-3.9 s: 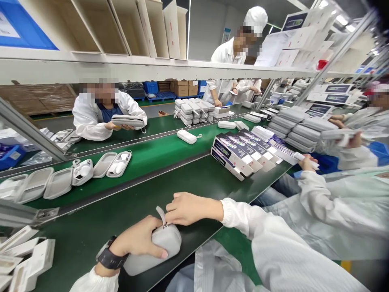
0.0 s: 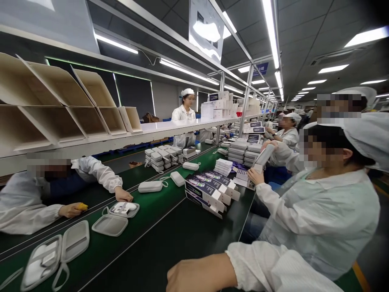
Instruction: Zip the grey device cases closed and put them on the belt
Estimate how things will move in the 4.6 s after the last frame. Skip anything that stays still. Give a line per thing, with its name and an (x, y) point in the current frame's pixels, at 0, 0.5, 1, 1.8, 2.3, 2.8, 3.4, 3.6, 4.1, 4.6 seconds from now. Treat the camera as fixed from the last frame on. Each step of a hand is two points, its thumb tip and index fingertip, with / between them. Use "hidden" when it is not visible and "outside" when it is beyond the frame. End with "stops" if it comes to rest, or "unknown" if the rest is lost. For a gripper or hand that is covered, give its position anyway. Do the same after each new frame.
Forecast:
grey zip case with strap: hidden hidden (126, 254) (153, 191) stops
grey zip case with strap: (58, 253) (58, 253) (58, 253) (101, 212) (87, 246) outside outside outside outside outside
right hand: outside (240, 168)/(234, 169) (141, 269)/(144, 246) (122, 216)/(122, 210) (139, 225)/(126, 232) outside outside outside outside (158, 287)/outside

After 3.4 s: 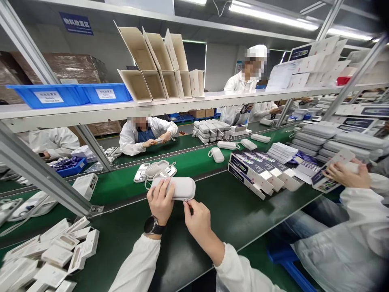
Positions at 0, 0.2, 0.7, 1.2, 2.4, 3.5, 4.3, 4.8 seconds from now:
grey zip case with strap: (174, 189) (174, 191) (181, 200) (188, 206) (185, 211) (196, 208) (192, 226) (184, 227)
left hand: (169, 192)/(176, 184) (167, 195)/(175, 186) (168, 207)/(176, 196) (170, 209)/(182, 196) (172, 215)/(175, 215) (187, 236)/(187, 224) (181, 280)/(192, 250) outside/(198, 258)
right hand: (187, 203)/(185, 208) (186, 204)/(187, 211) (198, 214)/(202, 220) (202, 212)/(206, 219) (196, 239)/(200, 241) (198, 213)/(204, 215) (196, 232)/(203, 231) (204, 250)/(213, 247)

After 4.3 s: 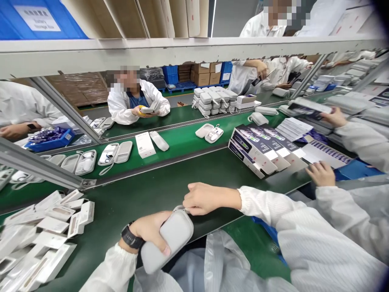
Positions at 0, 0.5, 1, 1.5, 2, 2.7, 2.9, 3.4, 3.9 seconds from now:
grey zip case with strap: (168, 241) (172, 252) (180, 248) (177, 257) (171, 248) (174, 185) (175, 185) (182, 161) (193, 137)
left hand: (168, 256)/(182, 227) (166, 280)/(188, 235) (182, 274)/(188, 205) (172, 280)/(193, 243) (165, 272)/(183, 246) (181, 190)/(168, 159) (172, 181)/(171, 170) (153, 171)/(154, 178) (161, 162)/(161, 159)
right hand: (187, 213)/(194, 211) (194, 231)/(203, 228) (195, 227)/(196, 223) (197, 235)/(200, 237) (186, 224)/(189, 227) (182, 176)/(182, 163) (181, 175)/(180, 167) (173, 142)/(169, 144) (188, 124)/(190, 122)

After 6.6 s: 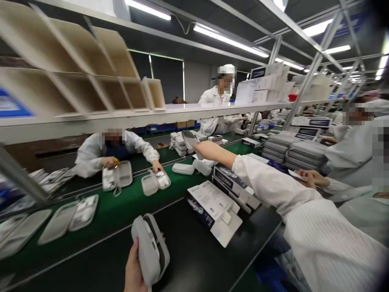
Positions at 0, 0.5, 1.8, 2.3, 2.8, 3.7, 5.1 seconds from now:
grey zip case with strap: (150, 247) outside outside outside outside (116, 262) (178, 178)
grey zip case with strap: hidden (121, 256) (109, 254) (109, 254) (109, 254) (109, 254) (134, 229)
left hand: (138, 235)/(149, 229) (89, 287)/(111, 264) outside unknown

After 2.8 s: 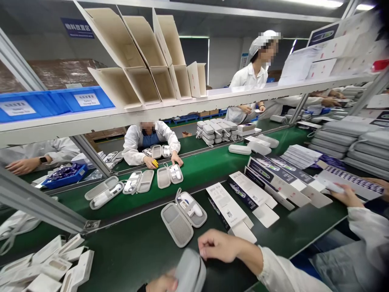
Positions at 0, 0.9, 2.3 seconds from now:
grey zip case with strap: (190, 273) (173, 224) (213, 165)
grey zip case with strap: (184, 217) (184, 217) (189, 202)
left hand: (177, 274)/(191, 266) (165, 222)/(173, 213) unknown
right hand: (197, 256)/(205, 259) (188, 231)/(192, 212) (196, 216)/(194, 204)

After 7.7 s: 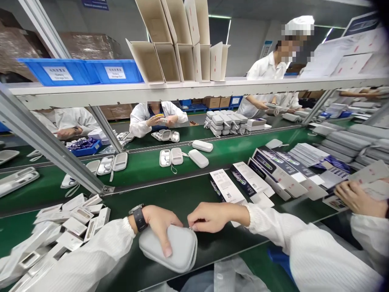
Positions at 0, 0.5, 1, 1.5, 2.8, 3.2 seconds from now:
grey zip case with strap: (169, 246) (175, 217) (178, 203) (174, 192) (179, 154) hidden
grey zip case with strap: (171, 157) (171, 157) (171, 157) (171, 157) (206, 138) (188, 171)
left hand: (168, 260)/(176, 245) (181, 207)/(183, 211) (174, 191)/(179, 194) (168, 185)/(180, 184) (188, 166)/(187, 168) (187, 180)/(192, 180)
right hand: (195, 231)/(197, 234) (196, 213)/(196, 215) (190, 226)/(190, 226) (191, 209)/(189, 210) (209, 146)/(211, 146) (214, 171)/(219, 176)

